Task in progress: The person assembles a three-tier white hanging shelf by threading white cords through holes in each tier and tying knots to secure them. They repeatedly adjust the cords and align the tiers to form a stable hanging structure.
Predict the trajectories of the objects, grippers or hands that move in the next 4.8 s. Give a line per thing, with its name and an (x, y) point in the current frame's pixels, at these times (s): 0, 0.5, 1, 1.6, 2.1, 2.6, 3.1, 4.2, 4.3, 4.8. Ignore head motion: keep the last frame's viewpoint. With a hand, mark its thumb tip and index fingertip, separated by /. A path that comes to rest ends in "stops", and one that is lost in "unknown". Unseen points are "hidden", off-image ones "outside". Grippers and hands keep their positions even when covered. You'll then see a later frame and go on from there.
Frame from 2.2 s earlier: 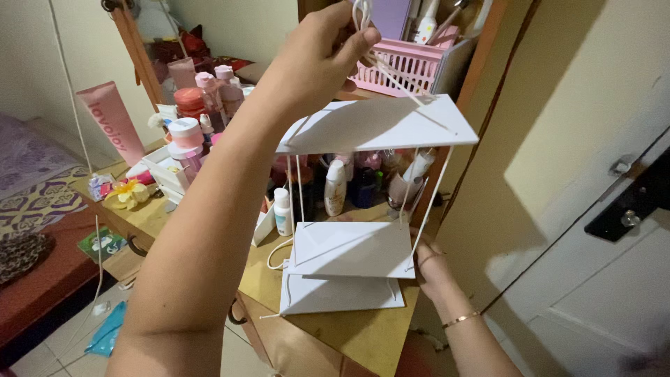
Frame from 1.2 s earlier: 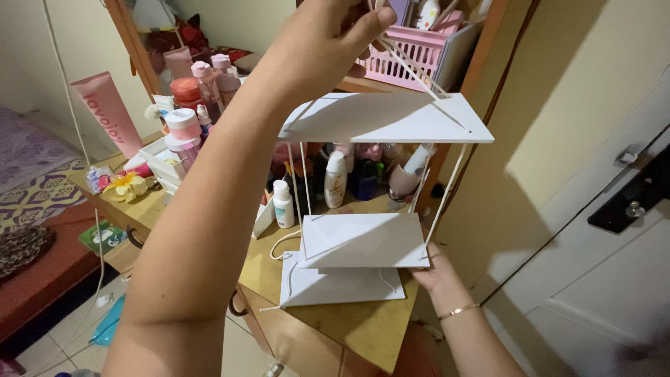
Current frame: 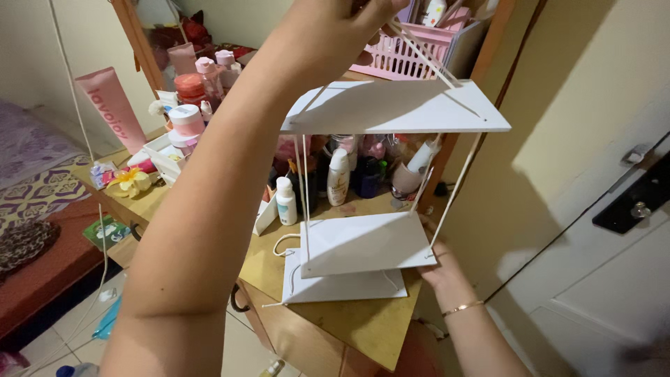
white three-tier hanging shelf with cords: (366, 228) (358, 220) (362, 227) (378, 228) (387, 243) (373, 226) (378, 230) (355, 268) (353, 268) (353, 278)
left hand: outside/(377, 8) outside/(385, 7) outside outside/(321, 5) (303, 40)/(318, 42) (362, 79)/(369, 85) (308, 57)/(318, 62) (339, 192)/(342, 194) (350, 196)/(348, 191) (371, 259)/(362, 219)
right hand: (419, 227)/(416, 218) (416, 221)/(405, 220) (416, 233)/(416, 219) (457, 214)/(448, 202) (467, 198)/(456, 197) (443, 236)/(438, 241) (460, 233)/(461, 228) (417, 243)/(408, 243) (416, 242)/(408, 239) (405, 251)/(407, 266)

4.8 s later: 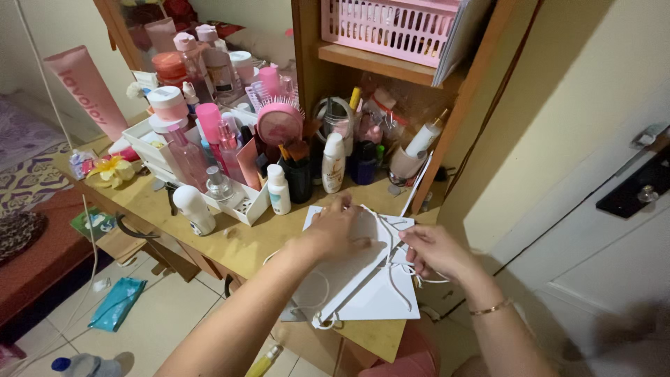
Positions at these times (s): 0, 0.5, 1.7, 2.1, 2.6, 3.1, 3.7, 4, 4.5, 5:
left hand: (369, 247)/(359, 205) (377, 229)/(374, 223) (391, 237)/(388, 232) (390, 235)/(391, 231) (386, 235)/(382, 229) (385, 240)/(380, 233) (388, 237)/(386, 229) (387, 236)/(387, 233) (386, 240)/(391, 236) (389, 241)/(389, 234)
right hand: (404, 237)/(406, 252) (413, 244)/(414, 241) (402, 243)/(405, 240) (401, 240)/(404, 241) (401, 240)/(404, 237) (402, 238)/(402, 235) (400, 240)/(400, 237) (403, 238)/(400, 232) (404, 237)/(405, 231) (410, 252)/(405, 243)

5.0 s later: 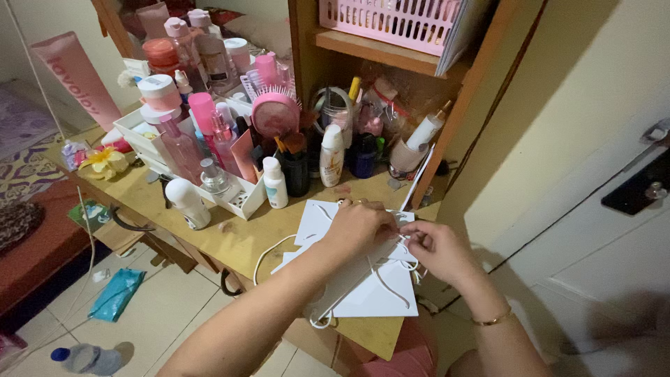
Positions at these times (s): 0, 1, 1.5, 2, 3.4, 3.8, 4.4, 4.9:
right hand: (411, 248)/(406, 238) (419, 241)/(408, 217) (424, 238)/(406, 218) (424, 234)/(411, 219) (426, 245)/(430, 249) (426, 225)/(422, 230) (423, 235)/(423, 228) (412, 224)/(414, 226)

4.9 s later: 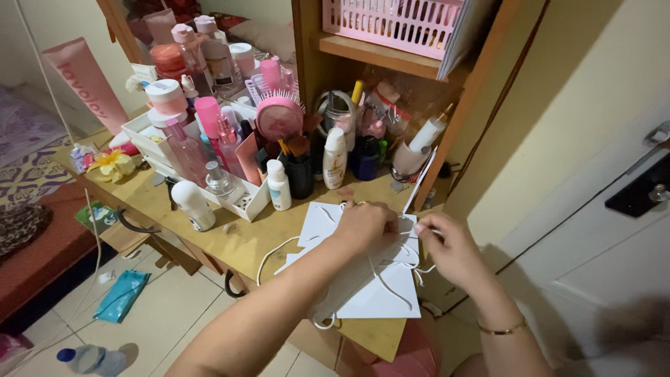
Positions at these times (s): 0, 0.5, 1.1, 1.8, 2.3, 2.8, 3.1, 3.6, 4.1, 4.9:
left hand: (390, 236)/(389, 235) (346, 213)/(353, 202) (361, 217)/(361, 208) (366, 199)/(363, 198) (363, 209)/(361, 204) (365, 211)/(360, 208) (361, 212)/(356, 207) (369, 218)/(361, 210) (363, 210)/(356, 207) (363, 210)/(364, 204)
right hand: (415, 226)/(416, 228) (394, 235)/(395, 222) (374, 225)/(375, 211) (371, 205)/(375, 203) (373, 213)/(376, 208) (375, 213)/(376, 210) (375, 216)/(378, 214) (373, 215)/(372, 208) (371, 216)/(372, 211) (379, 213)/(380, 212)

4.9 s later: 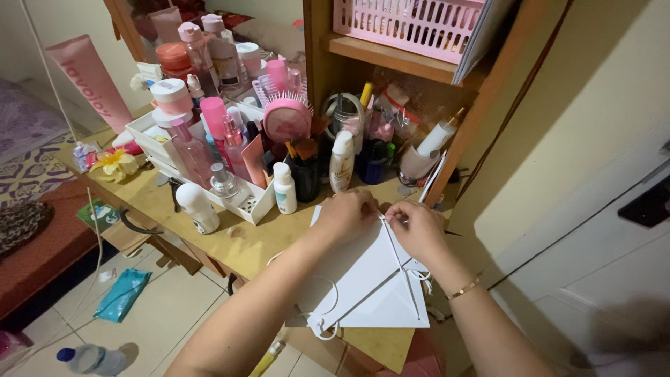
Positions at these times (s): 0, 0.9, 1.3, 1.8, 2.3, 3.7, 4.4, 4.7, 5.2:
white three-tier hanging shelf with cords: (361, 270) (364, 270) (364, 270) (364, 268) (364, 268) (363, 269) (365, 268) (365, 268) (367, 255)
left hand: (373, 214)/(374, 208) (374, 217)/(379, 215) (382, 222)/(385, 215) (378, 217)/(381, 215) (379, 218)/(382, 214) (380, 217)/(379, 217) (386, 285)/(360, 216) (383, 271)/(403, 233) (400, 298)/(413, 278)
right hand: (389, 217)/(390, 216) (391, 232)/(394, 231) (393, 232)/(396, 232) (395, 234)/(397, 235) (399, 239)/(400, 240) (396, 223)/(393, 222) (430, 228)/(421, 218) (422, 238)/(417, 213) (428, 220)/(423, 217)

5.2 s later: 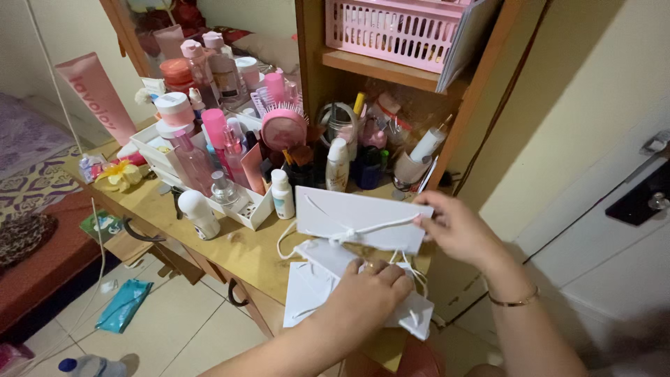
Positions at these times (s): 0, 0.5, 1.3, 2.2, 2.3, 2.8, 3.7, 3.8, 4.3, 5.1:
white three-tier hanging shelf with cords: (358, 257) (354, 240) (376, 234) (364, 227) (362, 224) (356, 221) (356, 217) (357, 217) (359, 216) (368, 223)
left hand: (390, 298)/(402, 278) (396, 298)/(385, 227) (372, 202)/(379, 198) (354, 128)/(374, 134) (352, 122)/(375, 129) (330, 95)/(361, 100) (340, 85)/(375, 87) (333, 79)/(365, 84) (341, 74)/(377, 68) (374, 156)/(395, 150)
right hand: (416, 221)/(411, 219) (456, 189)/(442, 172) (457, 170)/(441, 161) (456, 151)/(443, 88) (453, 149)/(441, 82) (418, 213)/(425, 150) (398, 255)/(404, 198) (400, 258)/(404, 201) (408, 250)/(409, 201) (392, 111)/(395, 108)

